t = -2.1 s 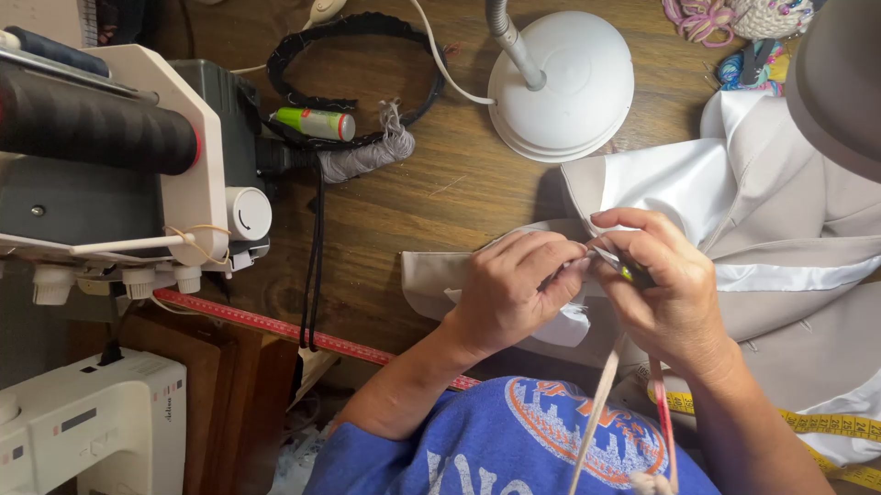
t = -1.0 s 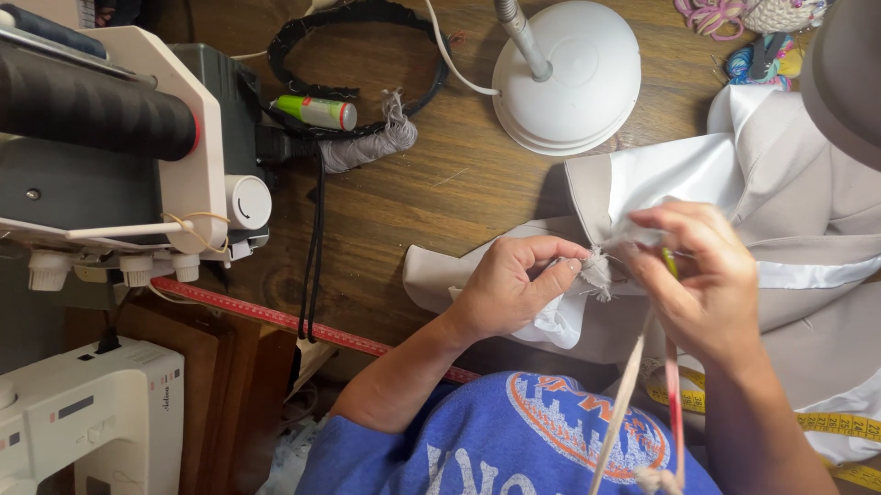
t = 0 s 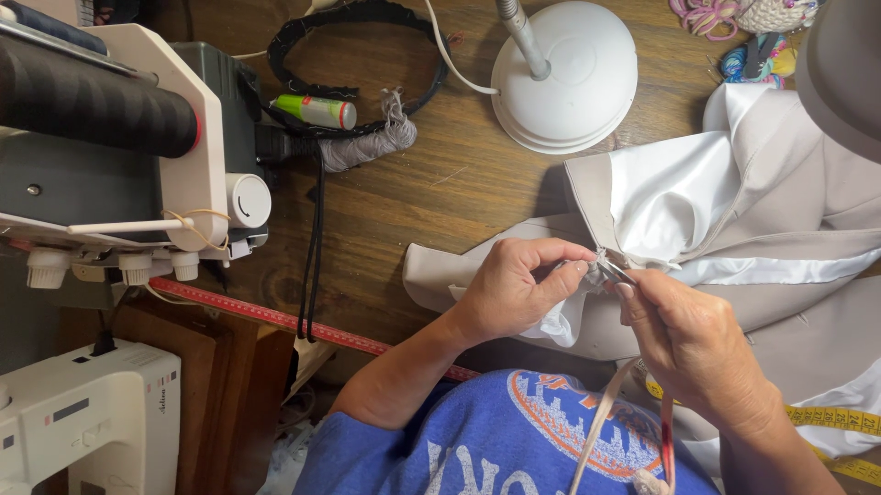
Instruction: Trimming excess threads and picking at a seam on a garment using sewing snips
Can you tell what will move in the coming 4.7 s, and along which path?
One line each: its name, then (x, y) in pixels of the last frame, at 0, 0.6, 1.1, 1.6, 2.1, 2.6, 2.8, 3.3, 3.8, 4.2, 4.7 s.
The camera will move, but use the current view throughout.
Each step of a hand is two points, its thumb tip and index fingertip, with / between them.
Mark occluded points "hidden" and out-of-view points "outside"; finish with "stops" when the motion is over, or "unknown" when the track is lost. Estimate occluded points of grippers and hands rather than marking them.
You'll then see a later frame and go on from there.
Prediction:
yellow-green sewing snips on a cord: (622, 276) (621, 279) (659, 289) (656, 256) (698, 292) (652, 281) (650, 278) stops
left hand: (582, 268)/(594, 264) (587, 280)/(593, 260) (588, 281)/(595, 270) (580, 271)/(598, 265) (589, 261)/(602, 265) (599, 263)/(604, 273) (605, 277)/(616, 268) (592, 245)/(594, 255) (599, 251)/(602, 263) stops
right hand: (629, 296)/(620, 298) (627, 300)/(629, 307) (629, 295)/(625, 264) (624, 262)/(615, 261) (677, 288)/(681, 269) (640, 289)/(638, 282) (641, 285)/(634, 286) (638, 289)/(638, 289) (645, 288)/(639, 290) (639, 285)/(637, 292) (639, 287)/(636, 305)

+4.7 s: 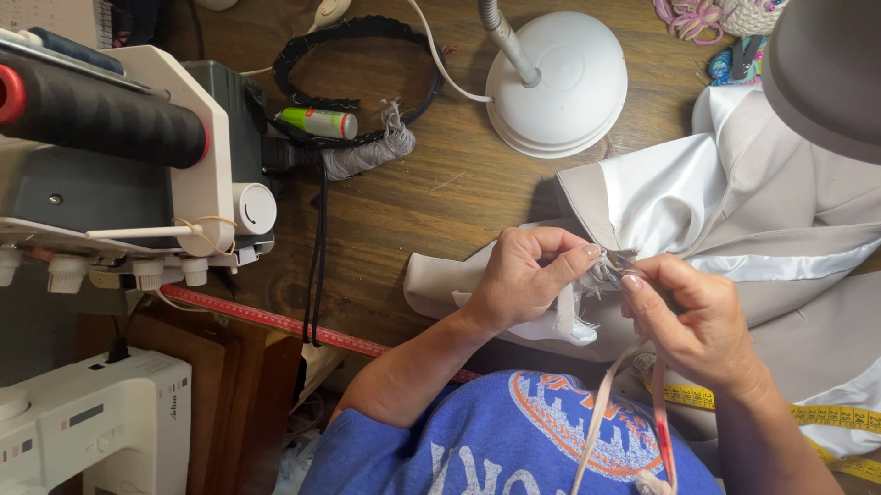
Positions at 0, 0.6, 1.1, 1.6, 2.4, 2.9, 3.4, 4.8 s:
beige garment with white satin lining: (727, 253) (729, 254) (730, 258) (731, 259) (735, 257) (731, 256) (753, 270) (752, 251)
yellow-green sewing snips on a cord: (636, 272) (640, 291) (632, 326) (664, 290) (663, 312) (674, 275) (665, 289) (659, 175)
left hand: (593, 251)/(599, 261) (604, 262)/(605, 270) (598, 249)/(599, 258) (577, 285)/(588, 271) (614, 318)/(604, 274) (590, 276)/(592, 272) (596, 285)/(621, 253) (552, 239)/(570, 230)
right hand: (631, 283)/(630, 301) (607, 297)/(635, 290) (613, 291)/(611, 281) (627, 271)/(630, 268) (620, 281)/(621, 273) (617, 278)/(618, 273) (620, 277)/(634, 278) (598, 177)/(616, 175)

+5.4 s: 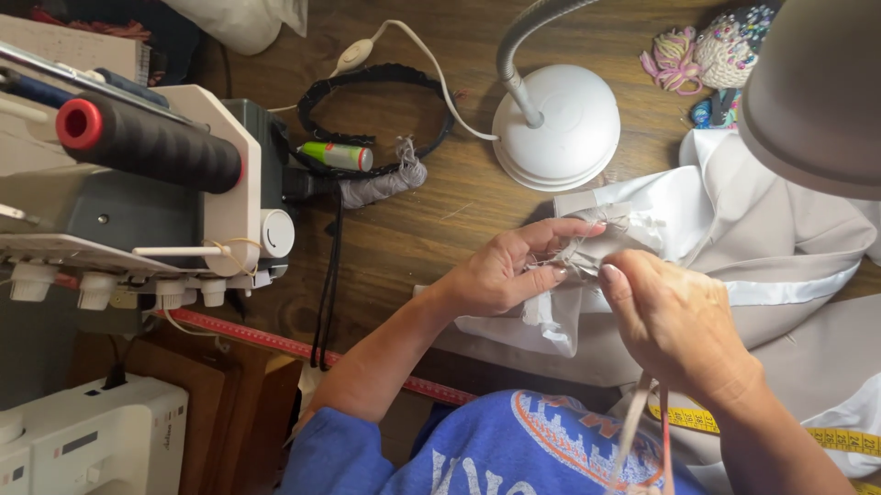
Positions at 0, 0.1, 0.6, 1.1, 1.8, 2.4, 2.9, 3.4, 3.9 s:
beige garment with white satin lining: (727, 264) (724, 265) (720, 268) (718, 270) (735, 330) (740, 288) (762, 335) (814, 307) (778, 316)
yellow-green sewing snips on a cord: (592, 268) (583, 269) (645, 285) (593, 403) stops
left hand: (565, 274)/(597, 231) (566, 278)/(601, 236) (543, 269)/(571, 214) (530, 239)/(542, 204) (518, 259)/(535, 259) (611, 269)/(641, 233) (677, 390)/(670, 347) (721, 351)/(744, 310) (694, 308)/(674, 313)
right hand: (610, 276)/(615, 282) (601, 277)/(612, 285) (605, 309)/(632, 272) (622, 300)/(621, 287) (755, 322)/(751, 286) (692, 295)/(723, 267) (732, 207)/(717, 196) (760, 325)/(740, 311) (619, 439)/(632, 461)

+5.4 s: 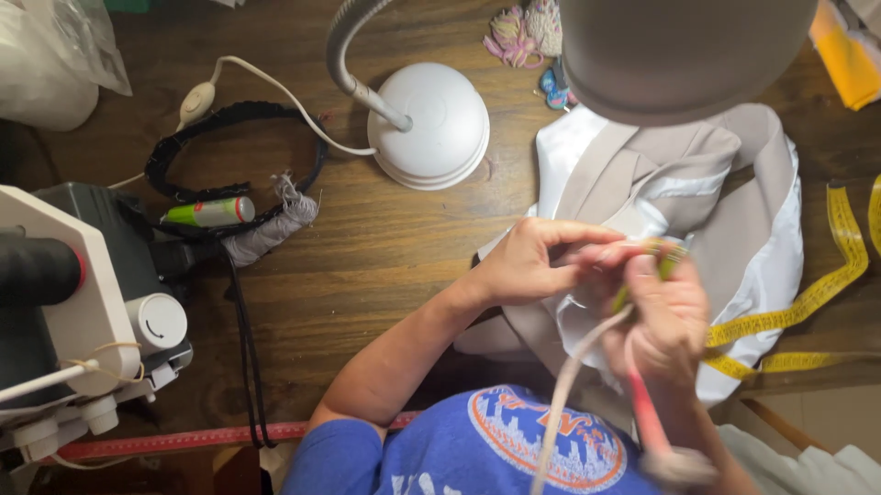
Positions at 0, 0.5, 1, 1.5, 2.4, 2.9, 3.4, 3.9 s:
beige garment with white satin lining: (661, 220) (649, 224) (647, 229) stops
yellow-green sewing snips on a cord: (650, 264) (658, 303) (618, 288) (622, 290) (626, 287) (637, 297) (638, 298) (633, 291)
right hand: (641, 259)/(628, 254) (670, 312)/(635, 280) (635, 301)/(622, 329) (632, 299)/(629, 324) (635, 301)/(634, 335) (654, 299)/(627, 329) (653, 302)/(631, 336) (648, 296)/(629, 331)

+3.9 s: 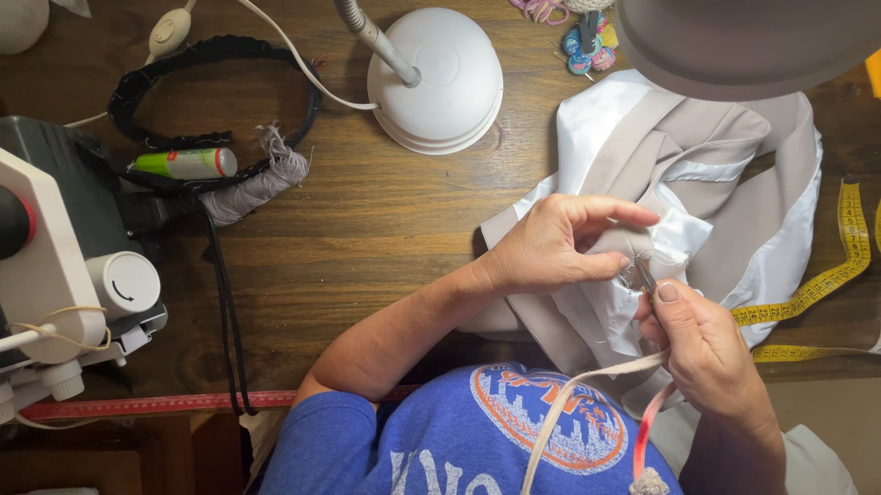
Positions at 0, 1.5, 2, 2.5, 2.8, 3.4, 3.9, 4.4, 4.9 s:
yellow-green sewing snips on a cord: (648, 281) (674, 266) (686, 261) (687, 272) (690, 263) (681, 253) (662, 290) (645, 289) (644, 284)
left hand: (621, 261)/(659, 221) (636, 264)/(604, 234) (633, 251)/(637, 240) (617, 215)/(612, 232) (614, 208)/(613, 225) (609, 206)/(625, 211) (619, 242)/(630, 231) (627, 262)/(619, 275) (628, 269)/(615, 280)
right hand: (663, 287)/(637, 321) (644, 248)/(653, 248) (664, 243)/(662, 245) (654, 252)/(667, 242) (641, 257)/(644, 254) (641, 245)/(645, 255) (678, 290)/(626, 286) (653, 299)/(627, 321) (651, 294)/(630, 322)

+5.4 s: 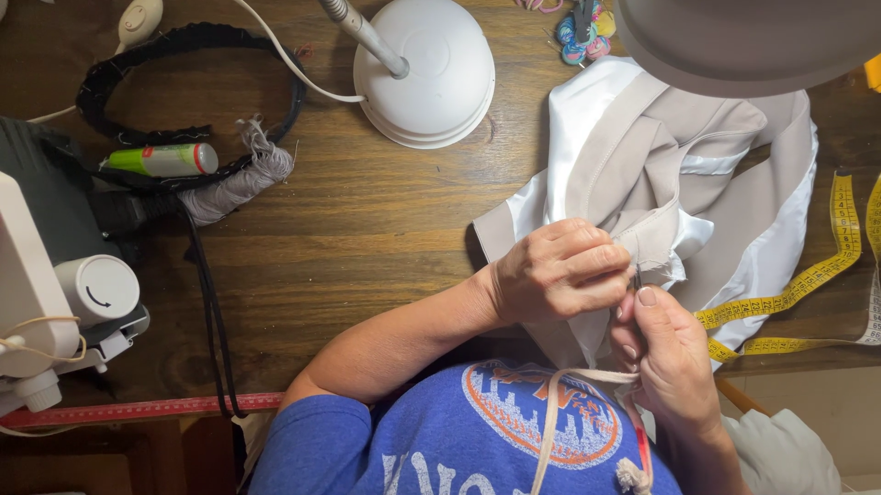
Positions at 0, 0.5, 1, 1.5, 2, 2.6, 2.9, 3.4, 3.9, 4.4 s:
yellow-green sewing snips on a cord: (637, 282) (640, 288) (641, 291) (640, 293) (643, 294) (646, 317) (706, 301) stops
left hand: (625, 275)/(621, 279) (629, 277)/(627, 282) (625, 283)/(629, 283) (625, 285)/(634, 283) (625, 289)/(634, 284) (620, 285)/(631, 278) (623, 294)/(638, 286) (637, 308)/(651, 285) (670, 350)/(636, 383) (648, 279)/(649, 270)
right hand: (645, 292)/(624, 320) (646, 296)/(629, 328) (653, 296)/(625, 326) (650, 297)/(628, 332) (654, 297)/(630, 331) (662, 309)/(626, 329) (664, 285)/(666, 307) (676, 290)/(681, 299) (671, 286)/(676, 293) (674, 290)/(673, 290)

